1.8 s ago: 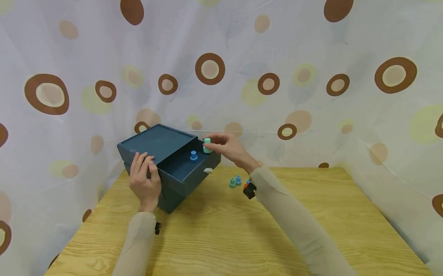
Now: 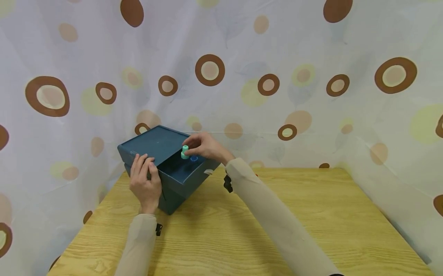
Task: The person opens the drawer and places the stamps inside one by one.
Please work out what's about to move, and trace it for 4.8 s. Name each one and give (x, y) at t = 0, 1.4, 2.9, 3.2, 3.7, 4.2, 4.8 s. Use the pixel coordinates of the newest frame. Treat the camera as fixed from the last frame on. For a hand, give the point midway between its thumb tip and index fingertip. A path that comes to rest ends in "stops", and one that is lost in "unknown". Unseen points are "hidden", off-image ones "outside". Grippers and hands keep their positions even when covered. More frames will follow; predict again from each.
mint green stamp: (185, 153) (187, 164) stops
right hand: (190, 149) (192, 147) (228, 149) (235, 155) (246, 161) (253, 167) (260, 169)

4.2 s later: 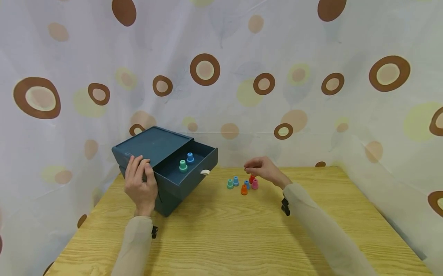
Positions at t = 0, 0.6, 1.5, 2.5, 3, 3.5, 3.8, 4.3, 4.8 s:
pink stamp: (255, 184) (255, 184) (255, 184) (255, 186) (256, 183) (256, 180) (252, 177) (247, 172) (243, 168)
right hand: (249, 167) (256, 169) (259, 174) (257, 183) (257, 178) (257, 176) (254, 173) (248, 169) (244, 165)

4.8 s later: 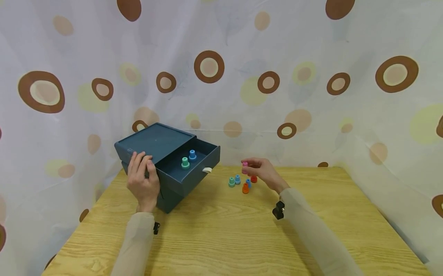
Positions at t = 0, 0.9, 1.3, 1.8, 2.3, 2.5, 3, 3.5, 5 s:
pink stamp: (245, 167) (232, 161) (227, 158) (222, 157) (216, 153) (213, 153) (206, 151) (197, 150) (177, 161)
right hand: (247, 164) (234, 158) (230, 155) (225, 154) (220, 149) (217, 149) (210, 147) (201, 147) (182, 157)

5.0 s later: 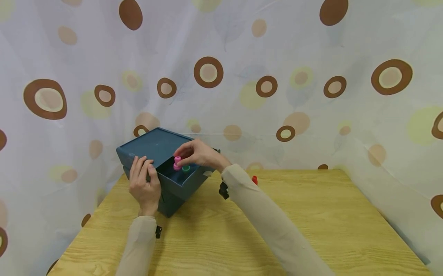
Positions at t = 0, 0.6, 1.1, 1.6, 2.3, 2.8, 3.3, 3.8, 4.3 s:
pink stamp: (177, 163) (177, 168) (177, 173) stops
dark blue drawer with white handle: (191, 170) (191, 170) (191, 170) (191, 170) (191, 170) (192, 167) (189, 167) (186, 166) (183, 165)
right hand: (182, 160) (183, 163) (183, 158) (194, 149) (212, 162) (215, 172) (209, 173) (203, 170) (197, 166)

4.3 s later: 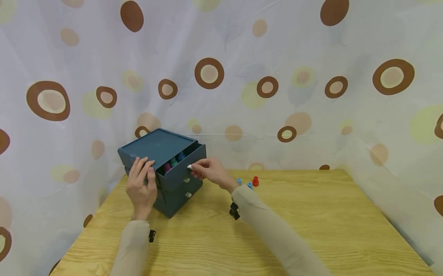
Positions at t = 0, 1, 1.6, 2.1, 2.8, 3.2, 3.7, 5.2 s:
dark blue drawer with white handle: (183, 182) (183, 182) (183, 182) (181, 180) (183, 180) (187, 182) (189, 183) (193, 185)
right hand: (198, 167) (191, 162) (195, 175) (193, 178) (197, 180) (203, 183) (208, 186) (217, 190)

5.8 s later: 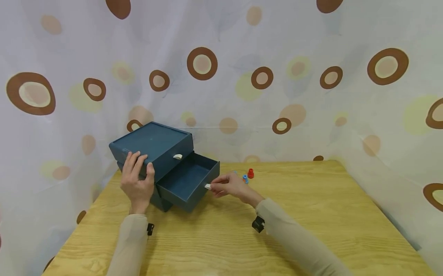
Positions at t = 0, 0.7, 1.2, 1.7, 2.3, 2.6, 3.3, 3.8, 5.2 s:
blue stamp: (245, 179) (245, 179) (245, 179) (245, 179) (246, 180) (247, 180) (250, 178) (244, 173) (227, 163)
right hand: (217, 185) (240, 175) (250, 169) (251, 171) (248, 176) (251, 176) (253, 172) (247, 168) (231, 159)

